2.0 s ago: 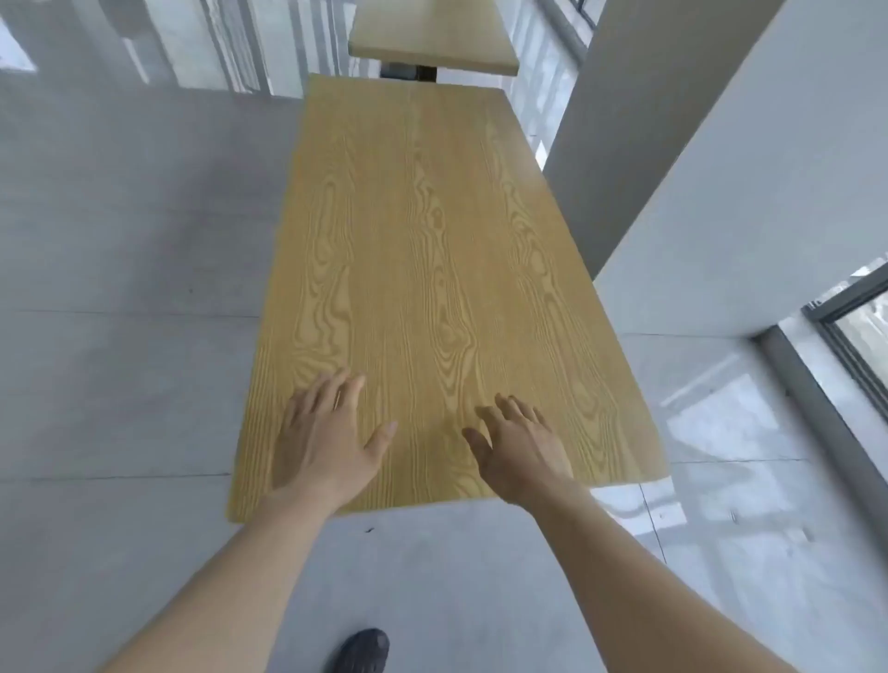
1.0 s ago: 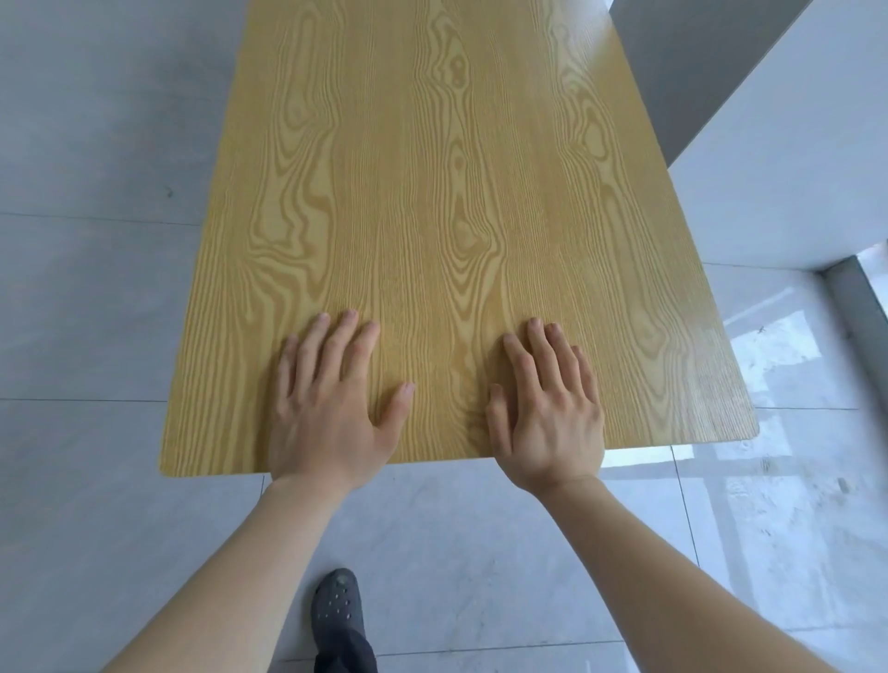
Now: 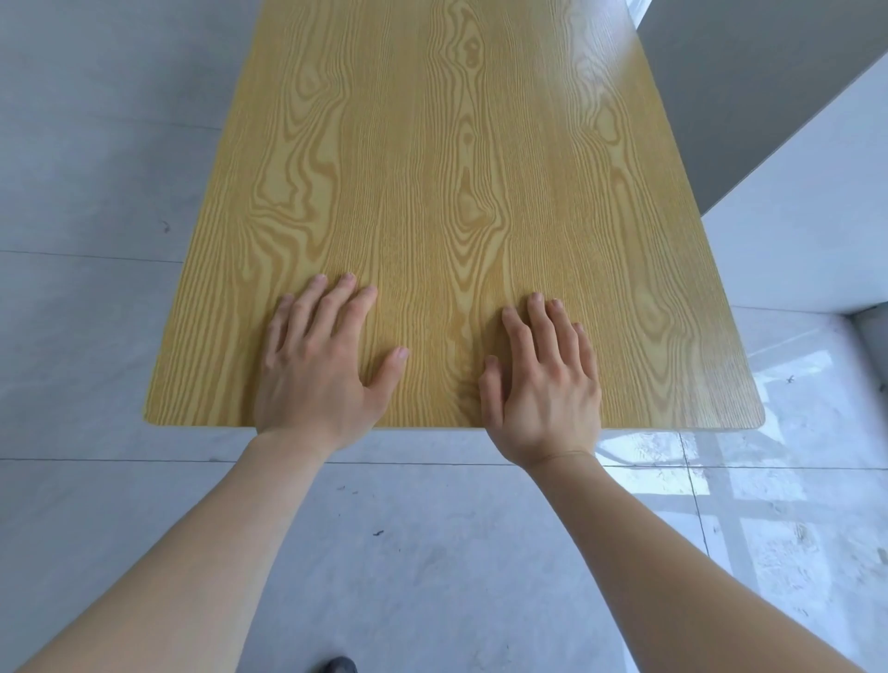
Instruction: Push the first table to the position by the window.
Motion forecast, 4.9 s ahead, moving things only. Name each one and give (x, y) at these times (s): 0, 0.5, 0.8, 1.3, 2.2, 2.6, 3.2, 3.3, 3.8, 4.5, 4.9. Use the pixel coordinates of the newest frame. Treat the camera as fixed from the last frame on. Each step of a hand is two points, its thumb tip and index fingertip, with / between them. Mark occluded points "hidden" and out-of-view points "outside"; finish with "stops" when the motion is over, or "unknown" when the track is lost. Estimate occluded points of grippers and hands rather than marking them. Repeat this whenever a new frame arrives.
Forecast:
rectangular wood-grain table: (458, 173) (456, 172) (453, 177) (473, 88) stops
left hand: (397, 344)/(365, 288) (393, 335)/(360, 280) (391, 336)/(359, 279) (377, 370)/(361, 335) outside outside outside outside outside outside outside
right hand: (499, 355)/(521, 311) (492, 348)/(514, 305) (489, 348)/(510, 305) (481, 398)/(503, 389) (31, 53)/(159, 104) outside outside outside outside outside outside

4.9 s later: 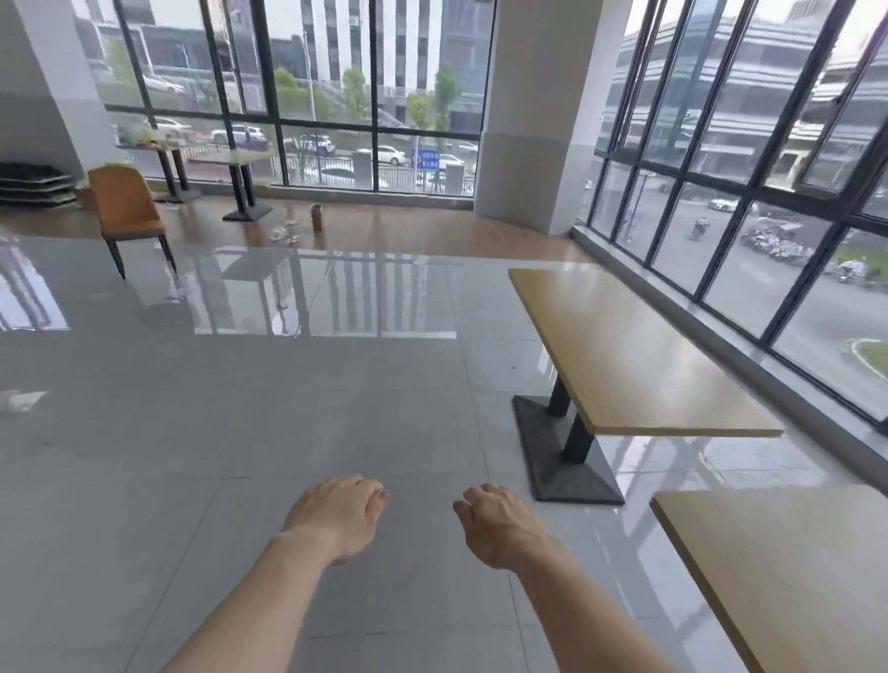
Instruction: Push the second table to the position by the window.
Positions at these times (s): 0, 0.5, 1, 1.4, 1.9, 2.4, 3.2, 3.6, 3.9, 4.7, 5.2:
rectangular wood-grain table: (624, 341) (624, 341) (624, 341) (624, 341) (624, 341) (624, 341) (624, 341) (624, 341) (624, 341) (595, 347) (599, 346)
left hand: (383, 483)/(385, 480) (386, 302)/(387, 311) (412, 242)/(412, 250) (412, 224)/(412, 232) (435, 197)/(435, 205) (491, 183)/(492, 188) (596, 212)/(601, 219) (582, 240)/(589, 251) (563, 267)/(570, 275) (560, 273)/(567, 278) (562, 276)/(569, 282)
right hand: (461, 496)/(470, 503) (431, 310)/(437, 320) (444, 244)/(448, 252) (438, 224)/(442, 231) (454, 200)/(458, 206) (507, 191)/(511, 197) (587, 219)/(590, 228) (563, 249)/(562, 259) (543, 269)/(540, 276) (538, 274)/(536, 278) (540, 277)/(538, 282)

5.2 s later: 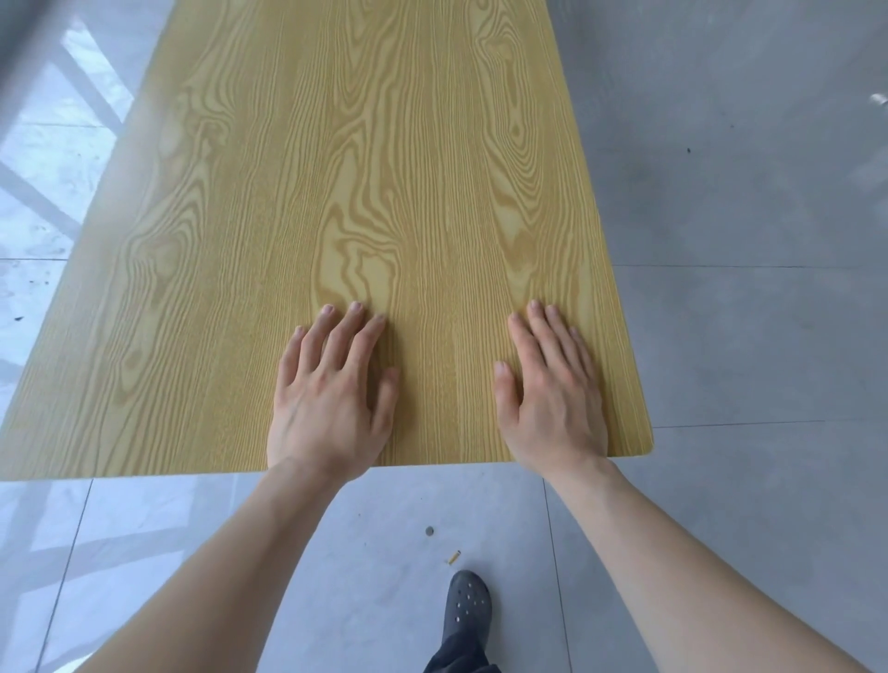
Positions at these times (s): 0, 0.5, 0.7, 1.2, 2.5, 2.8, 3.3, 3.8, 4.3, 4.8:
rectangular wood-grain table: (350, 187) (355, 150) (355, 131) (359, 138) (328, 110) stops
left hand: (386, 370)/(372, 319) (398, 287)/(384, 247) (400, 250)/(385, 214) (400, 250)/(387, 214) (470, 206)/(452, 181) (631, 103)/(606, 89) outside outside outside outside
right hand: (508, 360)/(523, 314) (509, 281)/(521, 243) (505, 245)/(518, 212) (505, 247)/(517, 212) (529, 227)/(524, 213) (686, 141)/(673, 139) outside outside outside outside

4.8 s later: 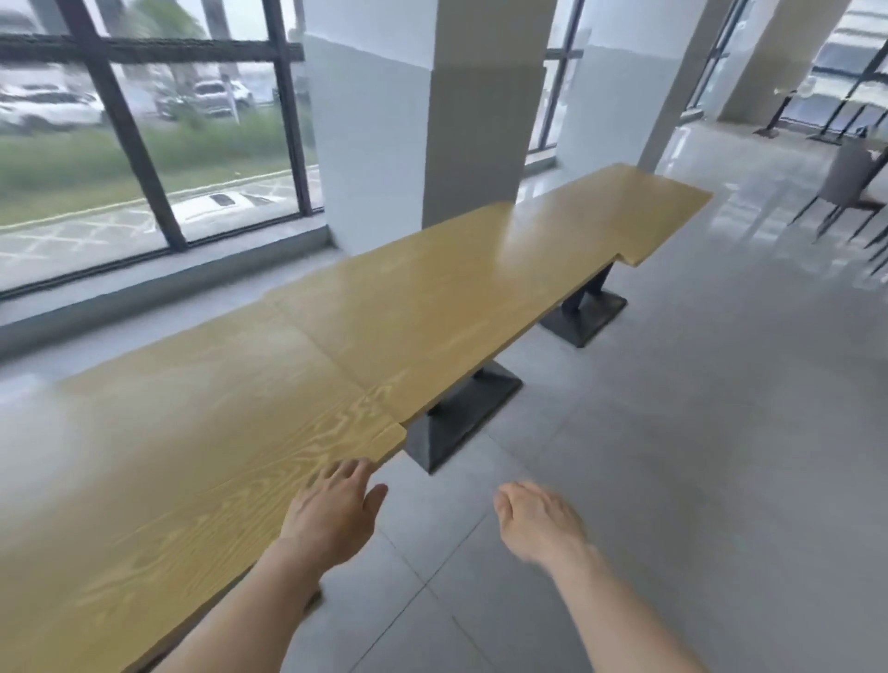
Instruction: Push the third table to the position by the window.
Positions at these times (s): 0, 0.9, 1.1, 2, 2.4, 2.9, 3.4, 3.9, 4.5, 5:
rectangular wood-grain table: (153, 465) (150, 487) (142, 498) (113, 525) (106, 574) (106, 574) (136, 563) (148, 542) (147, 528) (147, 518)
left hand: (385, 480)/(381, 457) (286, 461)/(264, 446) (287, 465)/(265, 451) (271, 445)/(249, 434) (237, 414)/(220, 412) (179, 325)/(162, 323) (175, 324)/(171, 338) (192, 325)/(187, 338) stops
right hand: (502, 492)/(504, 499) (338, 431)/(331, 413) (339, 435)/(332, 417) (320, 417)/(312, 398) (299, 382)/(300, 376) (226, 314)/(225, 306) (194, 316)/(206, 321) (210, 316)/(223, 320) stops

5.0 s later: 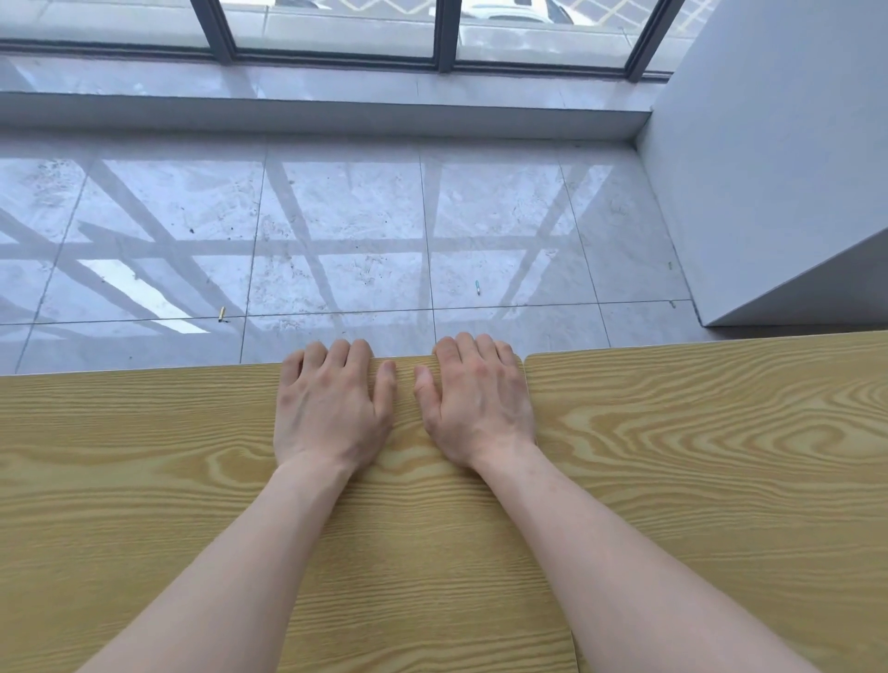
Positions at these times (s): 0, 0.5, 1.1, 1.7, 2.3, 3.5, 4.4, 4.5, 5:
rectangular wood-grain table: (215, 534) (217, 538) (187, 542) (187, 542) (198, 570) outside outside stops
left hand: (385, 365)/(363, 383) (385, 371)/(362, 388) (386, 394)/(368, 357) outside outside outside outside outside unknown
right hand: (424, 366)/(445, 364) (426, 372)/(447, 370) (430, 387)/(443, 343) outside outside outside outside outside unknown

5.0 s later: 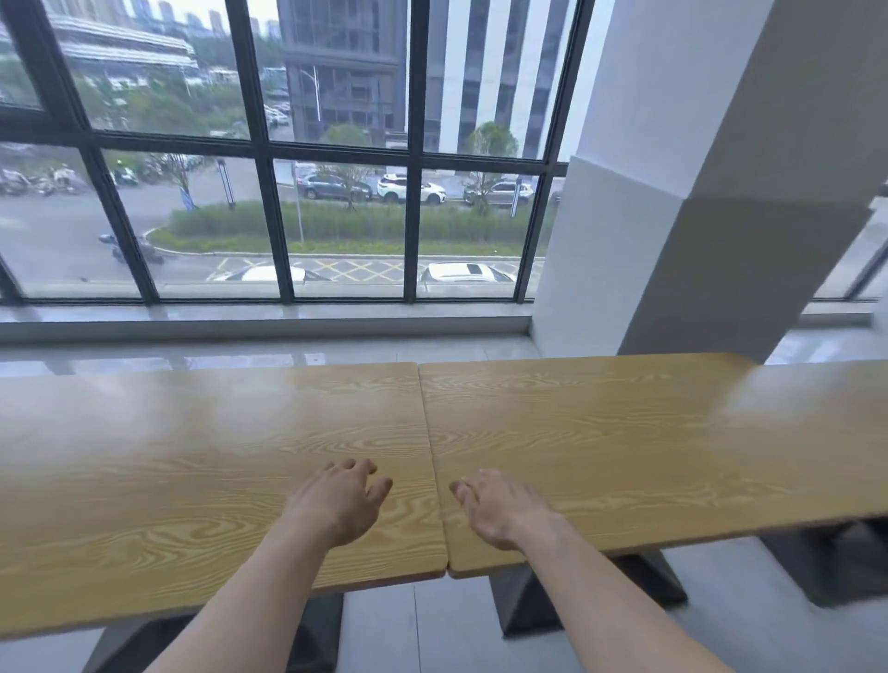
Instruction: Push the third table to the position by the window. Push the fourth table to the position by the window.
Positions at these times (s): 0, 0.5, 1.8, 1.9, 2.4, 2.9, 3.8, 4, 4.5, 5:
rectangular wood-grain table: (835, 430) (835, 430) (835, 430) (835, 430) (835, 430) (835, 430) outside outside outside outside
left hand: (390, 476)/(376, 463) (582, 484)/(553, 467) outside outside outside outside outside outside outside outside
right hand: (458, 482)/(456, 485) (677, 505)/(654, 497) outside outside outside outside outside outside outside outside

